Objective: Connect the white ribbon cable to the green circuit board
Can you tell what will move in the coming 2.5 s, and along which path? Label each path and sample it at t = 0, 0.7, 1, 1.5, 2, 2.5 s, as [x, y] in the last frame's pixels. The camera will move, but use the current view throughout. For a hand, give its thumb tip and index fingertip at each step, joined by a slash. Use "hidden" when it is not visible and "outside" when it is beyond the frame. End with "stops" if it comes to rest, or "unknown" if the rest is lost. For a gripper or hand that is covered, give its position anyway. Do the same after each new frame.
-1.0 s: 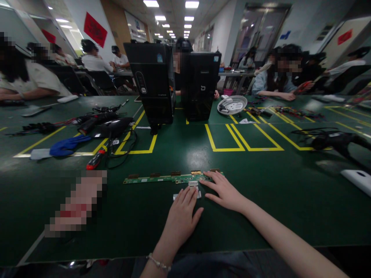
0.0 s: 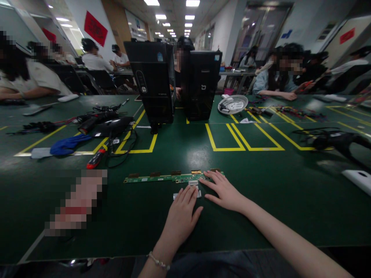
left hand: [200, 206]/[199, 190] [198, 207]/[199, 190] [200, 207]/[200, 190] [198, 201]/[200, 186] [158, 199]/[161, 190] [157, 200]/[160, 190]

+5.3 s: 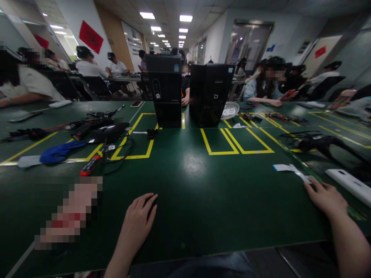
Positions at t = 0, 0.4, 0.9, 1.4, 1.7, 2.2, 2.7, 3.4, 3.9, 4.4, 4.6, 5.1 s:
white ribbon cable: [292, 170] [292, 171] [293, 175] [273, 176] [213, 197] [174, 218] stops
long green circuit board: [308, 171] [308, 171] [308, 171] [308, 171] [308, 171] [308, 171] [308, 171] [308, 171] [307, 171] [301, 171] [290, 168] [263, 163]

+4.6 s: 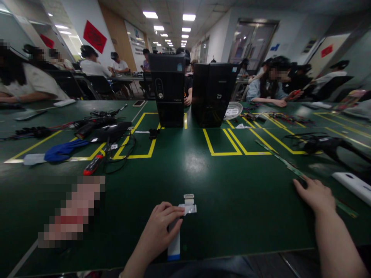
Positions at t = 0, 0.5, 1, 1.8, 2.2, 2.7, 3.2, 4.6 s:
white ribbon cable: [177, 218] [177, 218] [177, 218] [177, 218] [177, 218] [177, 218] [177, 219] [185, 212]
long green circuit board: [295, 171] [267, 165] [256, 164] [248, 163] [214, 165] [181, 174] [175, 177] [175, 184]
left hand: [180, 220]/[187, 214] [180, 220]/[187, 214] [180, 219]/[187, 214] [180, 219]/[187, 214] [180, 219]/[186, 214] [180, 218]/[187, 213] [180, 220]/[188, 214] [196, 216]/[200, 202]
right hand: [294, 177]/[303, 177] [274, 179]/[272, 171] [262, 177]/[262, 169] [259, 177]/[257, 168] [229, 179]/[226, 169] [201, 190]/[197, 176] [204, 189]/[199, 177] [206, 199]/[199, 185]

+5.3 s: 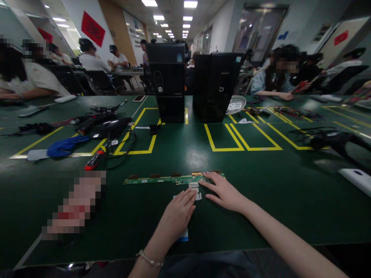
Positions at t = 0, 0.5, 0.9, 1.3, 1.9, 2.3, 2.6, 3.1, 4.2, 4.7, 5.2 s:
white ribbon cable: [185, 204] [185, 203] [185, 203] [184, 203] [184, 203] [183, 204] [183, 204] [183, 205] [215, 195] [271, 174] [288, 170]
long green circuit board: [174, 179] [175, 180] [175, 179] [175, 179] [175, 179] [176, 179] [175, 179] [174, 180] [224, 178] [292, 176] [308, 173]
left hand: [193, 204]/[199, 193] [194, 204]/[199, 193] [194, 204]/[199, 193] [193, 204]/[199, 192] [193, 202]/[200, 192] [164, 202]/[170, 192] [161, 202]/[166, 192] stops

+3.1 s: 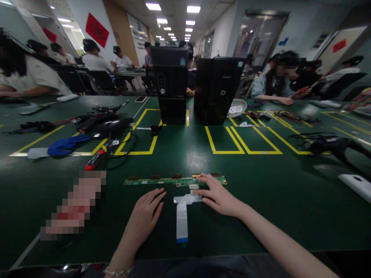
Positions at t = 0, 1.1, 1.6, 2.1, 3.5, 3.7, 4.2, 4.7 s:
white ribbon cable: [183, 207] [215, 197] [272, 178] [289, 174] [292, 176] [292, 176] [255, 193] [176, 218]
long green circuit board: [176, 181] [225, 181] [293, 181] [308, 178] [312, 178] stops
right hand: [203, 201]/[194, 192] [237, 212]/[232, 194] [286, 194]/[291, 188] [306, 188]/[310, 185] [307, 188]/[316, 187] [305, 188]/[312, 183] [259, 196]/[254, 184] [179, 240]/[176, 208]

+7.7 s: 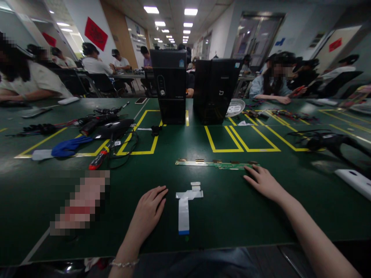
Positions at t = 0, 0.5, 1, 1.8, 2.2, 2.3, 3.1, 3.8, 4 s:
long green circuit board: [219, 164] [181, 172] [179, 173] [180, 172] [179, 176] stops
right hand: [246, 176]/[246, 167] [208, 187]/[211, 171] [212, 183]/[206, 171] [208, 190]/[202, 176] [208, 194]/[202, 180] stops

